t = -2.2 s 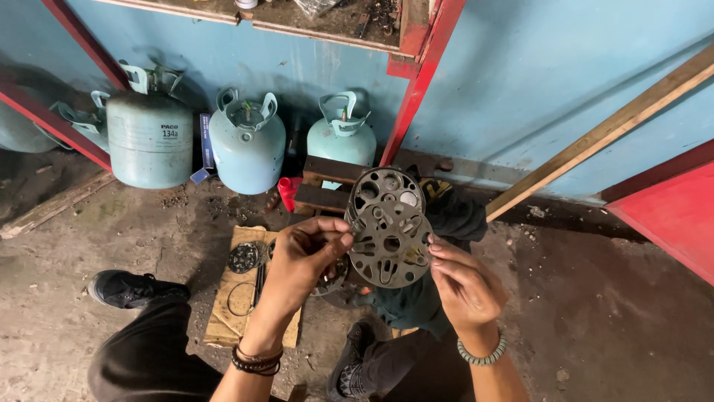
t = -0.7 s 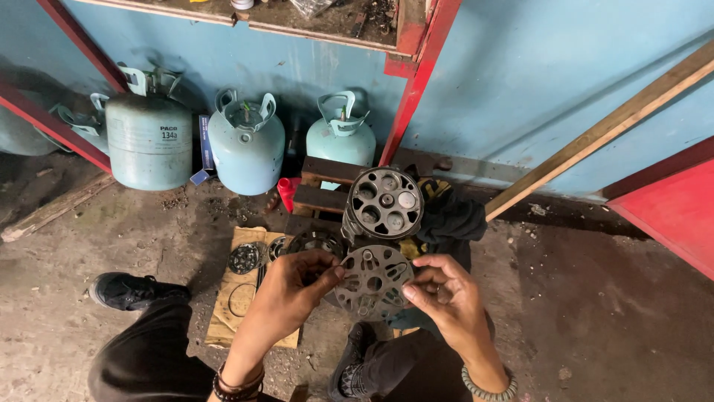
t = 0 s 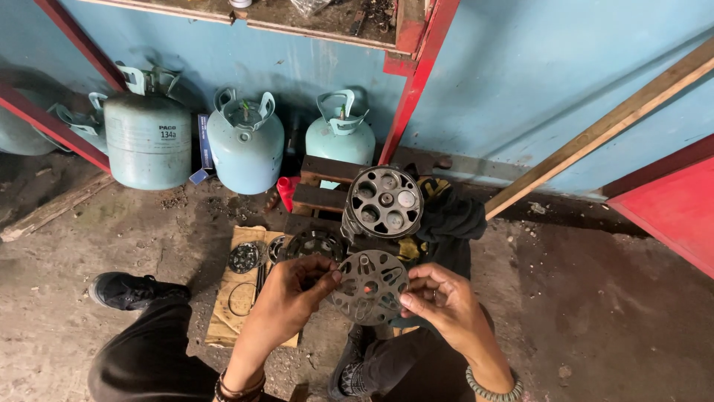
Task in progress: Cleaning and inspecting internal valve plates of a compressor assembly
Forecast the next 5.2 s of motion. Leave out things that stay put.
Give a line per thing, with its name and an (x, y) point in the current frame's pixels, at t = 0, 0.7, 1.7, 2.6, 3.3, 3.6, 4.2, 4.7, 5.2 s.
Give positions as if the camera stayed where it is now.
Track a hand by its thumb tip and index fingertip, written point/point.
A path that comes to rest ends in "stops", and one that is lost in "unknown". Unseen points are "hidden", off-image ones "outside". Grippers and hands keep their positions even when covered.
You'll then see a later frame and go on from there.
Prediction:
thin steel reed valve plate: (369, 288) (373, 281) (382, 219) (384, 210) (385, 205) (389, 198) (382, 207) (392, 189) (390, 194)
left hand: (339, 281)/(340, 288) (341, 276)/(343, 284) (344, 215)/(350, 217) (344, 209)/(350, 211) (347, 204)/(351, 201) (352, 195)/(356, 195) (369, 170)/(376, 177) (384, 224)/(386, 228) (360, 210)/(358, 209)
right hand: (400, 303)/(402, 283) (408, 294)/(410, 275) (416, 221)/(419, 205) (421, 211)/(420, 195) (422, 214)/(423, 191) (426, 205)/(429, 183) (389, 244)/(393, 214) (385, 226)/(397, 213) (433, 183)/(430, 182)

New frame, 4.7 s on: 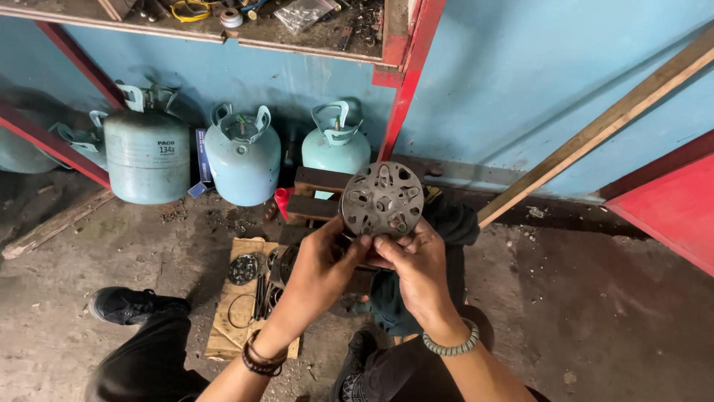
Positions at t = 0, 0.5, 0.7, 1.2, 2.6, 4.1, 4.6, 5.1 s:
left hand: (373, 237)/(377, 240) (351, 223)/(350, 222) (341, 206)/(346, 207) (342, 197)/(354, 180) (348, 200)/(354, 187) (344, 202)/(346, 193) (345, 205)/(349, 191) (352, 206)/(357, 186)
right hand: (377, 238)/(388, 225) (423, 194)/(420, 194) (419, 201)/(417, 189) (419, 201)/(417, 201) (412, 211)/(411, 219) (418, 210)/(411, 207) (414, 213)/(412, 207) (414, 214)/(411, 207)

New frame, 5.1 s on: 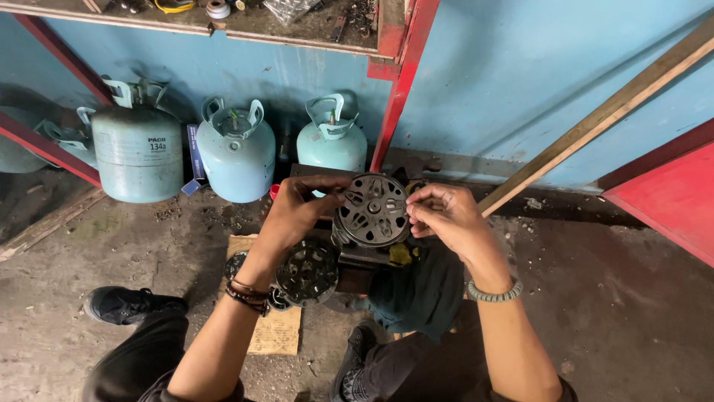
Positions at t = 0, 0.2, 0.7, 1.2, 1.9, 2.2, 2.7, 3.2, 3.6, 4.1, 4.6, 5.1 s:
dark cloth with yellow print: (416, 285) (416, 285) (416, 285) (416, 285) (416, 285) (416, 285) (416, 285) (416, 285) (416, 285) (416, 285) (409, 282) (425, 270)
left hand: (346, 203)/(350, 182) (343, 203)/(350, 185) (351, 220)/(351, 194) (349, 226)/(351, 202) (348, 219)/(351, 198) (348, 220)/(348, 197) (343, 223)/(344, 201) (343, 221)/(343, 196) (356, 239)/(348, 188) (299, 235)/(304, 238) (373, 304)/(367, 331) (417, 307)/(411, 285)
right hand: (409, 209)/(407, 202) (412, 210)/(406, 201) (403, 232)/(410, 205) (406, 235)/(413, 201) (403, 233)/(411, 195) (402, 232)/(408, 192) (402, 227)/(404, 190) (402, 223)/(402, 188) (383, 241)/(392, 192) (430, 221)/(433, 234) (415, 265)/(420, 252) (445, 229)/(457, 223)

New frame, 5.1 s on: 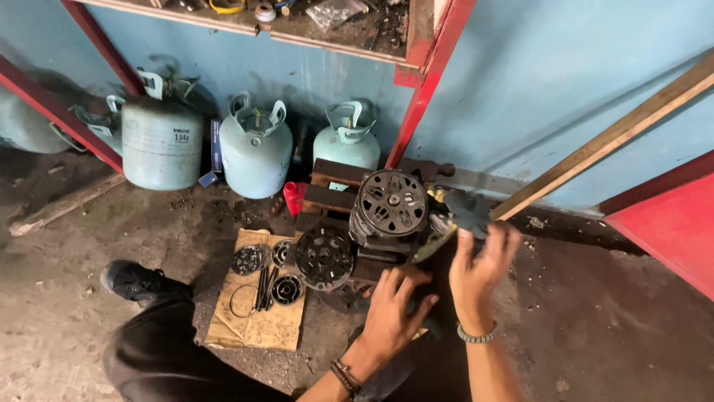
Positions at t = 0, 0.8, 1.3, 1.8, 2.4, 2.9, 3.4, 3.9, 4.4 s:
dark cloth with yellow print: (444, 262) (462, 249) (404, 273) (407, 272) (407, 264) (403, 271) (425, 264) (428, 265) (429, 268)
left hand: (432, 299)/(428, 278) (447, 305)/(432, 297) (390, 274)/(387, 254) (392, 270)/(392, 250) (401, 280)/(403, 256) (393, 279)/(399, 255) (407, 265)/(402, 268) (400, 269)/(398, 268) (391, 277)/(380, 267)
right hand: (464, 226)/(477, 222) (500, 224)/(504, 211) (373, 235)/(375, 220) (408, 243)/(416, 237) (406, 249)/(405, 233) (390, 237)/(385, 216) (422, 187)/(425, 163) (417, 198)/(416, 189) (438, 205)/(438, 189)

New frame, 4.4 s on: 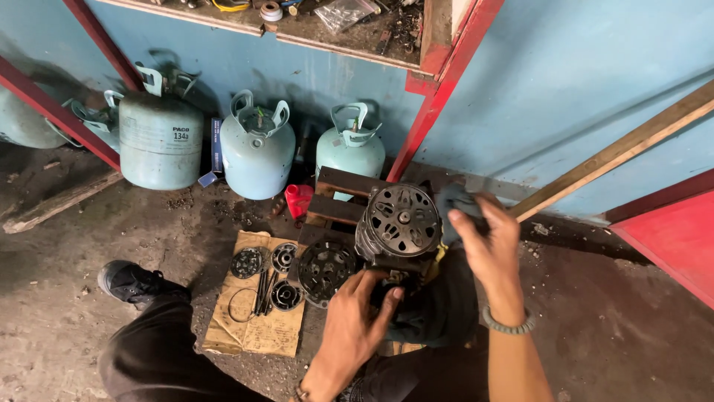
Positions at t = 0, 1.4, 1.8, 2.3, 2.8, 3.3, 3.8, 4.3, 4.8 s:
dark cloth with yellow print: (441, 285) (454, 287) (429, 295) stops
left hand: (399, 291)/(387, 279) (425, 299)/(436, 263) (397, 283)/(393, 256) (383, 250)/(379, 186) (383, 247)/(384, 190) (381, 246)/(380, 195) (381, 240)/(377, 202) (371, 227)/(373, 213) (372, 234)/(364, 214)
right hand: (449, 216)/(450, 199) (457, 240)/(462, 214) (439, 227)/(439, 189) (429, 215)/(422, 187) (423, 206)/(419, 185) (420, 204)/(414, 191) (422, 202)/(416, 189) (414, 219)/(417, 186) (415, 225)/(424, 182)

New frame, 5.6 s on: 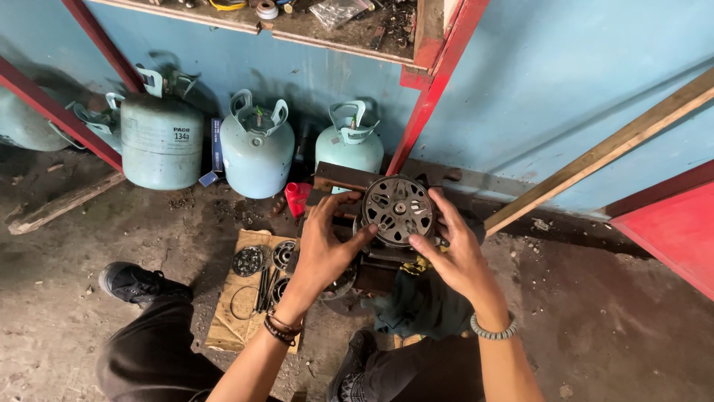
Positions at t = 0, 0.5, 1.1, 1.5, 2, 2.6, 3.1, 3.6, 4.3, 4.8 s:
black perforated gasket: (341, 278) (341, 278) (341, 278) (341, 278) (341, 278) (341, 278) (293, 244) (294, 246) (272, 228) (285, 220)
thick grey valve plate: hidden hidden hidden hidden hidden (338, 259) (337, 257) (333, 257) (334, 264) (338, 275)
left hand: (376, 233)/(359, 198) (296, 239)/(291, 254) (241, 280)/(245, 276) (249, 288)/(248, 302) (264, 293)/(268, 295) (273, 246)/(279, 239) (310, 251)/(302, 234) (305, 244)/(308, 246) (268, 240)/(272, 236) (273, 231)/(277, 226)
right hand: (407, 235)/(429, 188) (450, 263)/(436, 274) (335, 333)/(347, 342) (310, 319)/(319, 325) (315, 312)/(315, 306) (336, 288)/(327, 300) (331, 284)/(324, 297) (329, 286)/(325, 305) (328, 292)/(324, 309) (337, 306)/(333, 318)

